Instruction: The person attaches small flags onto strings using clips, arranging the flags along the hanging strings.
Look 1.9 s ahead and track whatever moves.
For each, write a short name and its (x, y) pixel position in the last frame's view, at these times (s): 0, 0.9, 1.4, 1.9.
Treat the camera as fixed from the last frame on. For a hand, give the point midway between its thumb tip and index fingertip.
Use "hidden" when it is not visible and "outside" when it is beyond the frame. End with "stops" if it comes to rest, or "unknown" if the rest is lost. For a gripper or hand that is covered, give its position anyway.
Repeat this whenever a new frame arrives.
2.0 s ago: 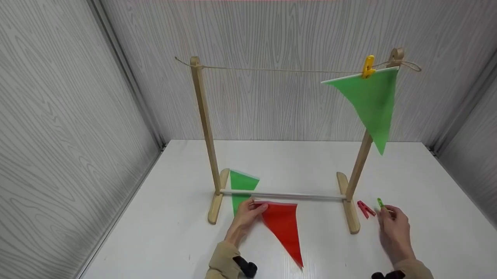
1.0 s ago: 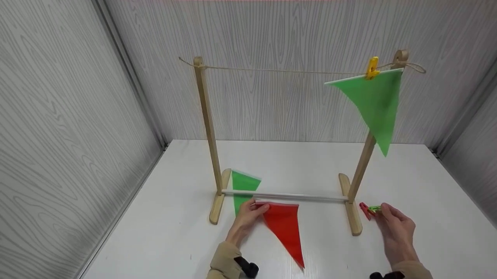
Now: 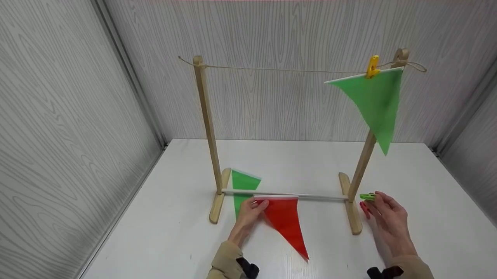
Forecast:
red triangular flag: (287, 219) (285, 199) (293, 178) (296, 155)
green clothespin: (369, 197) (362, 183) (355, 169) (344, 148)
left hand: (264, 193) (268, 177) (271, 157) (272, 132)
right hand: (371, 190) (368, 177) (359, 164) (350, 142)

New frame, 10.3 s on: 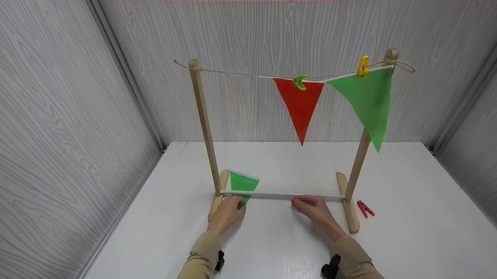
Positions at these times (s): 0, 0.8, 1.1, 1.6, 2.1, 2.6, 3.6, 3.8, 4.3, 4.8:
green triangular flag: (243, 188) (255, 201) (258, 207) (259, 208) (261, 215) (265, 222) (278, 213) stops
left hand: (243, 202) (251, 204) (254, 200) (254, 204) (255, 206) (257, 207) (262, 199) (266, 199) (266, 196) (261, 190)

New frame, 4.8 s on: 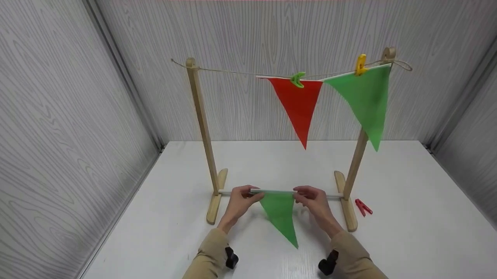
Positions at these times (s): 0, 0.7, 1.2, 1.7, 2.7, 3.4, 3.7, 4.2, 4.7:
green triangular flag: (280, 211) (274, 198) (273, 195) (272, 193) (273, 193) (272, 192) (271, 191) (264, 185) (252, 173)
red clothespin: (363, 207) (363, 207) (363, 207) (362, 205) (363, 206) (364, 203) (360, 197) (361, 192) (354, 187)
left hand: (260, 189) (251, 181) (249, 180) (247, 179) (248, 179) (247, 179) (246, 179) (239, 171) (226, 156)
right hand: (291, 189) (343, 188) (362, 194) (361, 200) (362, 206) (362, 201) (360, 196) (364, 185) (361, 180)

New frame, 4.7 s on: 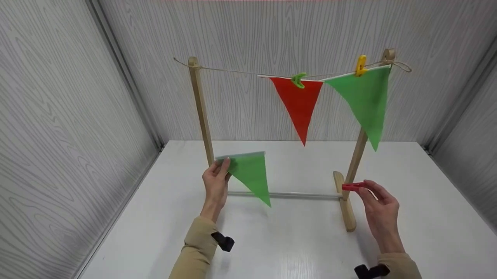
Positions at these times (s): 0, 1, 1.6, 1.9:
green triangular flag: (252, 172) (238, 143) (237, 131) (235, 120)
red clothespin: (353, 187) (318, 153) (291, 123) (276, 104)
left hand: (226, 155) (213, 122) (212, 108) (211, 98)
right hand: (360, 180) (325, 146) (298, 116) (284, 97)

